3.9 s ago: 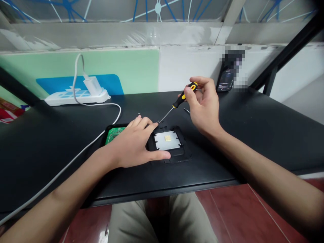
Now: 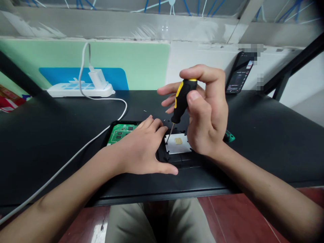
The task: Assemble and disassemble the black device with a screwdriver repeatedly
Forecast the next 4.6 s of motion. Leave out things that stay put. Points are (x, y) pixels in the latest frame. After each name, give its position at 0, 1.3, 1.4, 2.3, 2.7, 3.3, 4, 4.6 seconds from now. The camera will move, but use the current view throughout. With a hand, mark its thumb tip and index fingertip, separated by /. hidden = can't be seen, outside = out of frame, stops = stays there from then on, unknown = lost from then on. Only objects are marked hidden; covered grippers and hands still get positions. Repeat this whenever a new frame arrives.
black and yellow screwdriver: (180, 105) (185, 109) (184, 108) (179, 109) (181, 104) (182, 104) (185, 109) (186, 111)
right hand: (192, 93)/(180, 74) (177, 99)/(187, 82) (181, 94)/(188, 81) (183, 100)/(179, 80) (189, 97)/(185, 72) (174, 104)/(184, 75) (170, 109)/(183, 81) (178, 106)/(187, 84)

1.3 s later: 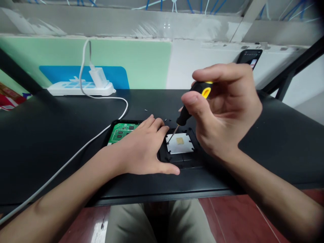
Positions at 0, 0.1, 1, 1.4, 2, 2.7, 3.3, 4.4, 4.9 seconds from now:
black and yellow screwdriver: (189, 108) (187, 107) (182, 108) (184, 103) (185, 103) (189, 108) stops
right hand: (180, 98)/(192, 79) (184, 92)/(192, 78) (187, 98)/(183, 77) (192, 96)/(190, 69) (178, 103)/(188, 72) (173, 108)/(187, 79) (182, 104)/(192, 81) (182, 101)/(190, 80) (202, 96)/(196, 73)

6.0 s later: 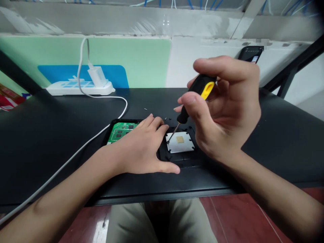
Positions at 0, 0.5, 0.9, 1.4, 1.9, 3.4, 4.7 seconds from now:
black and yellow screwdriver: hidden hidden hidden hidden (195, 96) (204, 91) (204, 91)
small black screw: (168, 142) (168, 141) (168, 142) (168, 141) (172, 138) (169, 121) (167, 119)
left hand: (180, 171)/(172, 131) (181, 172)/(169, 132) (180, 172)/(169, 131) (180, 171)/(172, 134) (181, 172)/(170, 130) (178, 149)/(168, 122) (181, 150)/(170, 126)
right hand: (189, 96)/(196, 67) (204, 94)/(207, 52) (199, 91)/(200, 57) (199, 96)/(200, 49) (197, 91)/(218, 42) (195, 85)/(202, 74) (197, 82)/(205, 71)

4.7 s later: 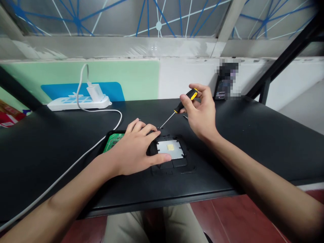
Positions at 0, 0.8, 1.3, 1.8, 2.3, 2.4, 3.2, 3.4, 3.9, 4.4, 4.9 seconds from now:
black and yellow screwdriver: (183, 105) (182, 119) (182, 124) stops
silver metal plate with yellow pad: (170, 149) (170, 149) (170, 149) (167, 150) (167, 148) (166, 146) (159, 132) (159, 130) (159, 128) stops
left hand: (171, 157)/(162, 134) (168, 189)/(164, 140) (162, 184)/(163, 142) (161, 185)/(163, 143) (160, 187)/(160, 132) (161, 188)/(159, 130) (154, 140)/(156, 123) (155, 138)/(157, 120) (156, 136)/(156, 118) (153, 133)/(153, 117) (151, 133)/(152, 116)
right hand: (181, 95)/(188, 86) (175, 118)/(177, 114) (170, 115)/(171, 114) (172, 165)/(168, 137) (175, 160)/(170, 141) (173, 156)/(168, 138) (163, 141)/(162, 122) (164, 141)/(162, 120) (164, 141)/(162, 115) (164, 137)/(162, 114) (164, 137)/(163, 116)

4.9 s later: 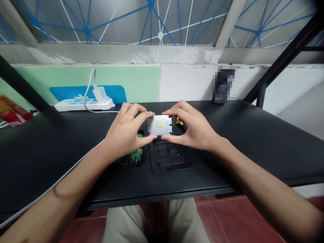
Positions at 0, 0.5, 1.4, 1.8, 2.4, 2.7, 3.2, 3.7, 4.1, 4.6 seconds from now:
left hand: (153, 132)/(153, 116) (156, 134)/(157, 119) (164, 139)/(159, 116) (160, 137)/(157, 116) (153, 132)/(151, 115) (153, 133)/(151, 115) stops
right hand: (165, 136)/(164, 116) (158, 142)/(159, 119) (156, 143)/(155, 123) (161, 137)/(159, 117) (164, 133)/(163, 112) (164, 133)/(163, 113) (163, 134)/(163, 115) (162, 140)/(158, 116) (162, 138)/(158, 117) (159, 141)/(159, 119)

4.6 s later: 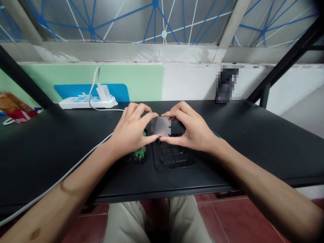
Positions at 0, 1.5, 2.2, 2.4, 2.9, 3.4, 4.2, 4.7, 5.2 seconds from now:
silver metal plate with yellow pad: (161, 126) (160, 121) (159, 125) (159, 125) (164, 131) (171, 142) (171, 146) stops
left hand: (155, 133)/(156, 118) (162, 133)/(159, 111) (156, 133)/(155, 116) (156, 134)/(155, 117) (163, 141)/(160, 126) (169, 153)/(167, 137) (173, 160)/(167, 143) (175, 157)/(167, 142) (171, 155)/(167, 142)
right hand: (162, 139)/(162, 117) (163, 134)/(162, 114) (165, 135)/(164, 115) (165, 136)/(164, 115) (172, 124)/(167, 112) (172, 118)/(171, 113) stops

